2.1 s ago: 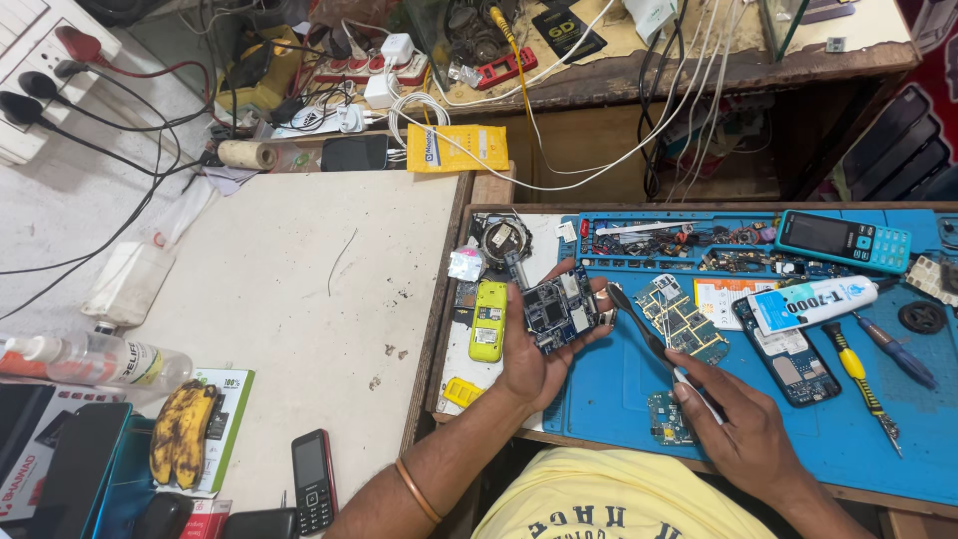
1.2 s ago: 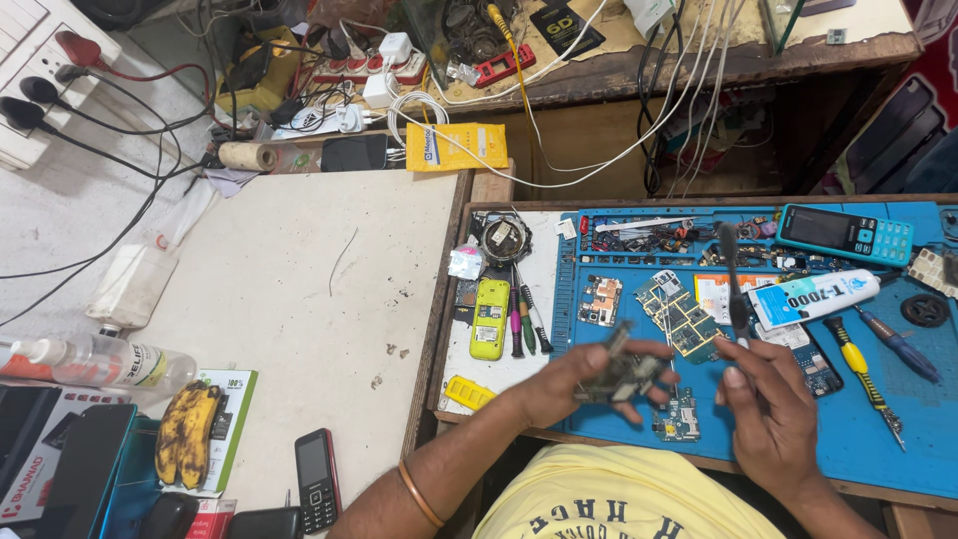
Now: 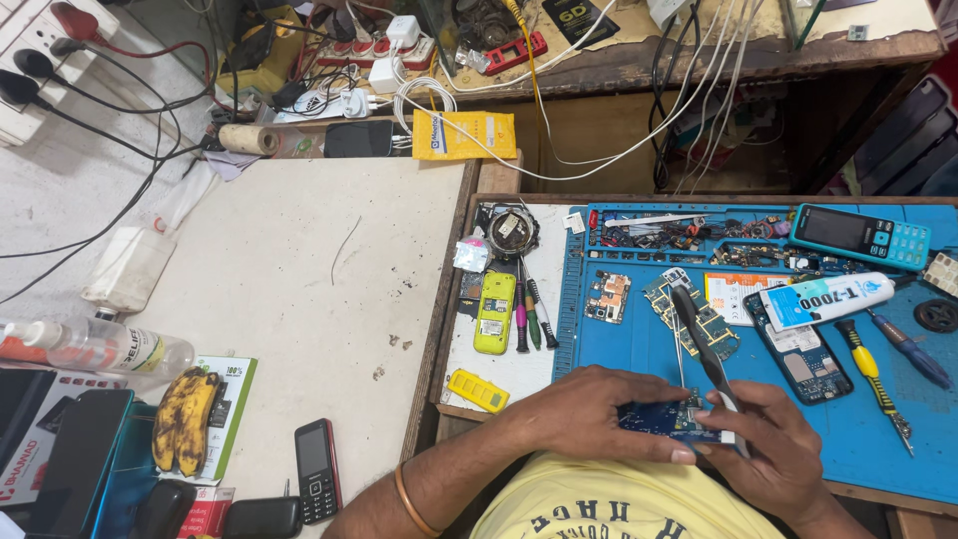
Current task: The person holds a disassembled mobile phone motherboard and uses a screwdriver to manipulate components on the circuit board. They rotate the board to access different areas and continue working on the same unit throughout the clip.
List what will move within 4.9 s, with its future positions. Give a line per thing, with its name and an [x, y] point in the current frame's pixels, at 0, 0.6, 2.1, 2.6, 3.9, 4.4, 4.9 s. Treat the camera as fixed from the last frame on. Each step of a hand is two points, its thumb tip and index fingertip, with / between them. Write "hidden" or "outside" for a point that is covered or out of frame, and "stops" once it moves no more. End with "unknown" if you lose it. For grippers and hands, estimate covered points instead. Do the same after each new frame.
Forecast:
blue phone motherboard: [659, 419] [637, 324] [660, 315] [660, 318] [666, 346] stops
gray and white toothbrush: [709, 362] [703, 320] [699, 335] [704, 338] [700, 325] [702, 324] [707, 320]
left hand: [675, 465]/[674, 399] [608, 321]/[607, 274] [618, 341]/[601, 277] [634, 369]/[608, 274] [639, 402]/[618, 306] stops
right hand: [694, 441]/[705, 410] [724, 382]/[699, 384] [702, 390]/[693, 385] [706, 388]/[696, 387] [726, 372]/[711, 369] [720, 373]/[707, 369] [720, 376]/[712, 370]

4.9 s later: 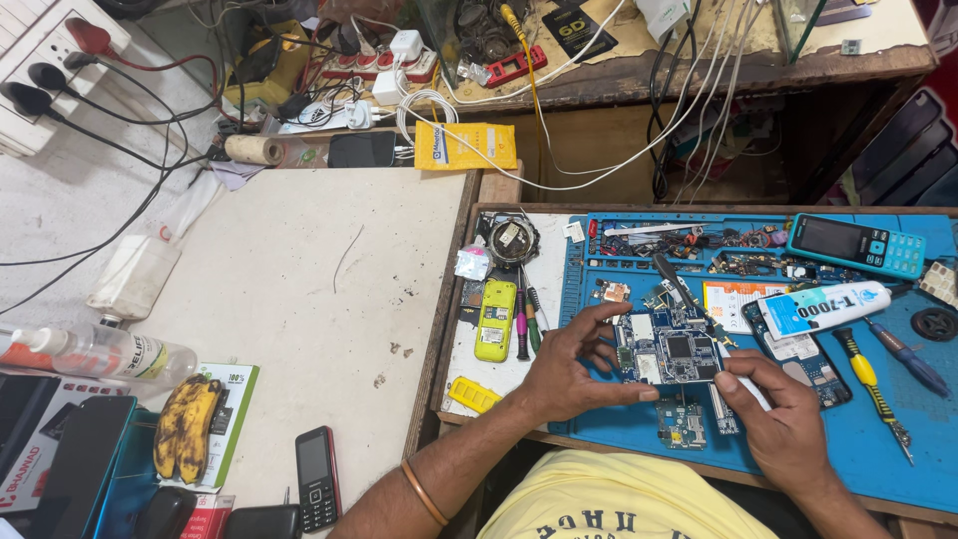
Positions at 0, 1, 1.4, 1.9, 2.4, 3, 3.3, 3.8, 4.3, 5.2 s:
blue phone motherboard: [671, 349] [670, 349] [669, 343] [670, 342] [673, 349] [673, 350] [672, 348] [653, 325] [654, 334] [657, 335]
gray and white toothbrush: [709, 326] [712, 325] [713, 325] [710, 324] [711, 327] [710, 326] [710, 327] [708, 336] [707, 346] [707, 347]
left hand: [645, 401]/[626, 307] [645, 403]/[628, 305] [643, 395]/[626, 300] [643, 384]/[632, 297] [646, 392]/[640, 303] [646, 394]/[640, 298] [646, 396]/[636, 299] [636, 370]/[611, 284] [635, 381]/[615, 295] [639, 382]/[616, 296]
right hand: [723, 382]/[715, 376] [723, 383]/[714, 378] [722, 382]/[712, 371] [716, 383]/[711, 371] [714, 386]/[707, 376] [715, 388]/[708, 377] [716, 389]/[706, 378] [727, 388]/[711, 375] [731, 395]/[705, 379] [742, 400]/[702, 381]

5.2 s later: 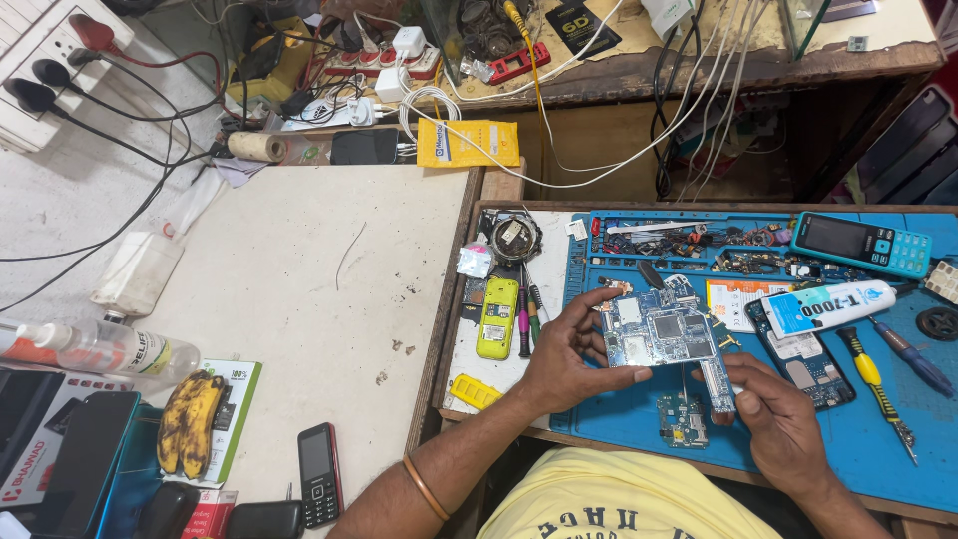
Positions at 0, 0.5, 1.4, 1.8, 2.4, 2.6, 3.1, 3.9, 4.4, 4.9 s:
blue phone motherboard: [659, 329] [654, 321] [648, 309] [646, 312] [653, 346] [657, 356] [661, 352] [668, 348] [656, 324] [654, 320]
gray and white toothbrush: [709, 341] [710, 339] [716, 351] [707, 362] [746, 307] [729, 310] [724, 312] [736, 313] [723, 323] [708, 336]
left hand: [640, 376]/[618, 290] [637, 366]/[611, 278] [630, 354]/[601, 267] [614, 331]/[602, 267] [618, 343]/[624, 290] [624, 350]/[635, 299] [630, 347]/[634, 296] [606, 327]/[631, 323] [595, 315]/[613, 320] [594, 313]/[600, 329]
right hand: [744, 394]/[704, 375] [718, 388]/[703, 378] [705, 393]/[706, 375] [693, 410]/[694, 391] [676, 457]/[723, 326] [674, 467]/[714, 323] [672, 468]/[712, 322] [691, 462]/[726, 326] [698, 423]/[705, 354] [700, 413]/[698, 392]

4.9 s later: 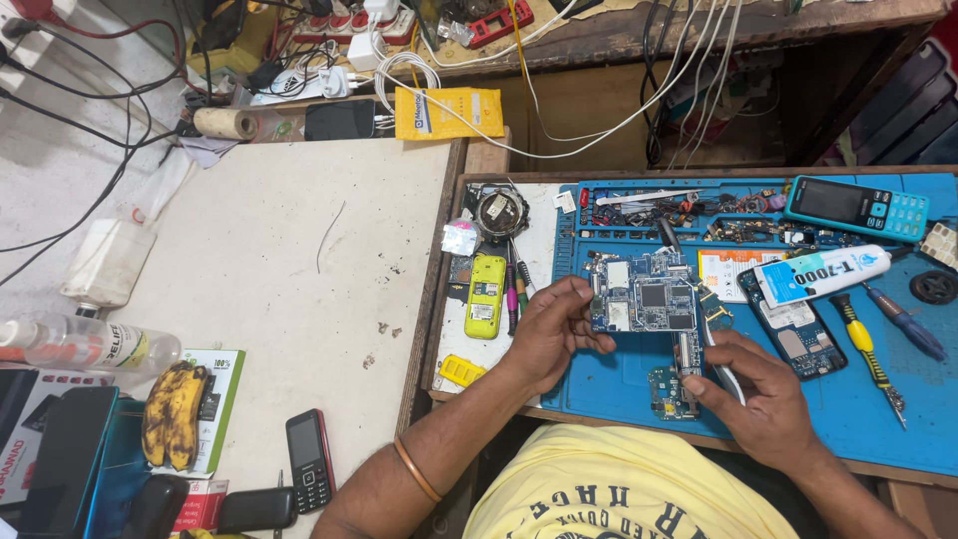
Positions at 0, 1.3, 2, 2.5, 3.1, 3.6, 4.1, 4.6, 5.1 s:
gray and white toothbrush: [699, 310] [725, 295] [716, 301] [706, 314] [703, 315] [701, 313] [691, 313] stops
left hand: [584, 290]/[590, 305] [594, 293]/[607, 292] [589, 295]/[600, 289] [595, 302]/[601, 298] [593, 303]/[600, 300] [611, 320]/[604, 289] [617, 323]/[603, 288] [614, 321]/[597, 281] [614, 320]/[600, 281]
right hand: [691, 387]/[689, 366] [709, 369]/[707, 347] [701, 377]/[700, 357] [690, 385]/[695, 366] [686, 389]/[691, 370] [685, 389]/[689, 370] [680, 388]/[687, 369] stops

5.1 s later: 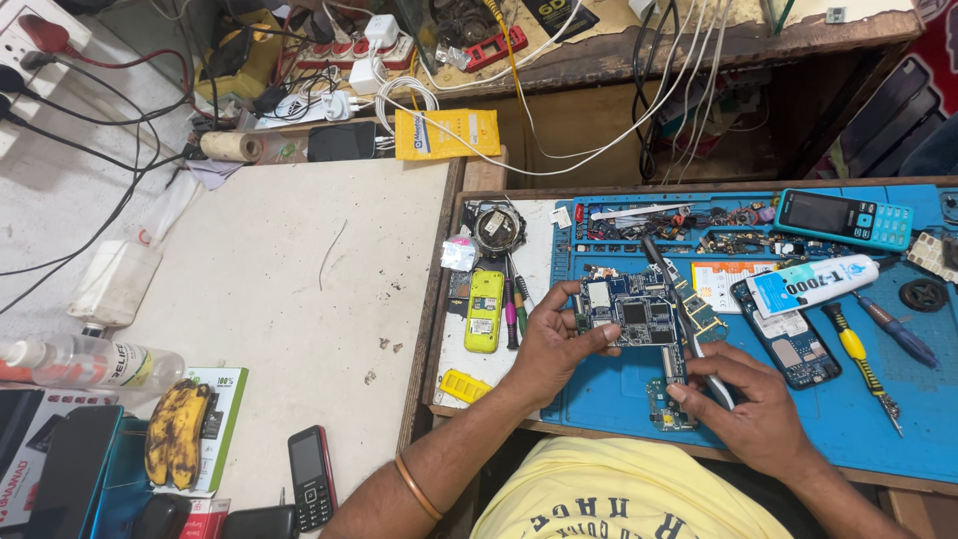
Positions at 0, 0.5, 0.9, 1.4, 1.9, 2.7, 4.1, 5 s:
blue phone motherboard: [627, 311] [632, 302] [632, 300] [640, 307] [633, 321] [585, 298] [584, 311] [612, 334]
gray and white toothbrush: [684, 320] [694, 314] [694, 310] [692, 316] [689, 319] [713, 323] [655, 359] [655, 359]
thin metal screwdriver: hidden hidden hidden hidden hidden [678, 328] [658, 353] [664, 367]
left hand: [612, 329]/[597, 291] [583, 300]/[602, 289] [580, 298]/[604, 300] [613, 340]/[607, 342] [630, 365]/[645, 333] [583, 345]/[598, 284] [612, 376]/[586, 260] [633, 407]/[614, 283]
right hand: [677, 397]/[680, 379] [687, 383]/[687, 368] [690, 380]/[684, 365] [690, 378]/[681, 367] [686, 379]/[678, 367] [676, 389]/[679, 358] [691, 375]/[686, 359] [673, 382]/[663, 359]

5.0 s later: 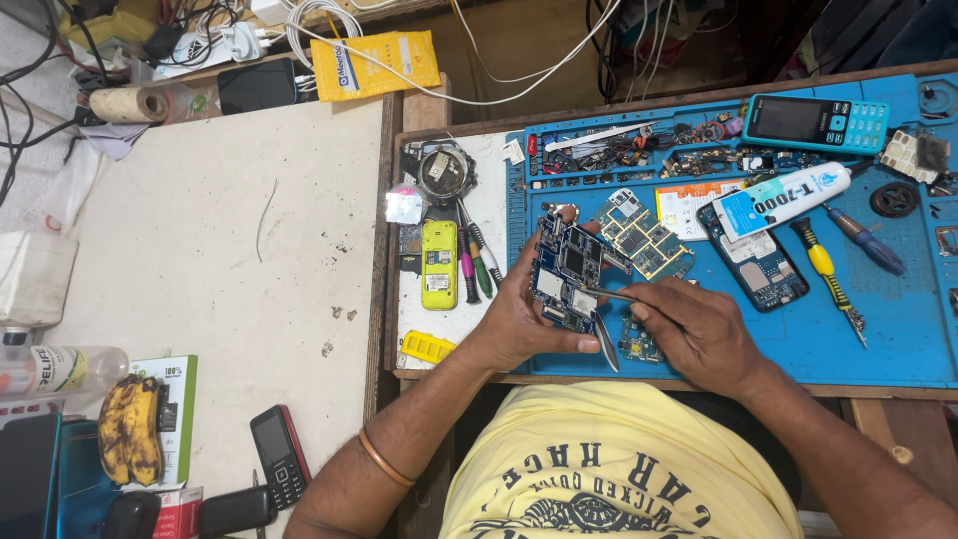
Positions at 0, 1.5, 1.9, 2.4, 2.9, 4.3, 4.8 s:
blue phone motherboard: [567, 271] [574, 283] [571, 284] [576, 287] [588, 299] [579, 288] [580, 293]
thin metal screwdriver: [626, 298] [625, 308] [620, 312] [625, 316] [625, 324] [623, 315] [626, 326]
left hand: [593, 347]/[568, 214] [573, 351]/[598, 239] [590, 359]/[572, 223] [595, 364]/[573, 225] [605, 375]/[583, 230] [598, 364]/[579, 227] [599, 370]/[581, 233]
right hand: [636, 312]/[625, 290] [636, 319]/[623, 293] [631, 327]/[619, 303] [629, 329]/[620, 308] [623, 340]/[620, 319] [626, 331]/[617, 313] [620, 339]/[614, 321]

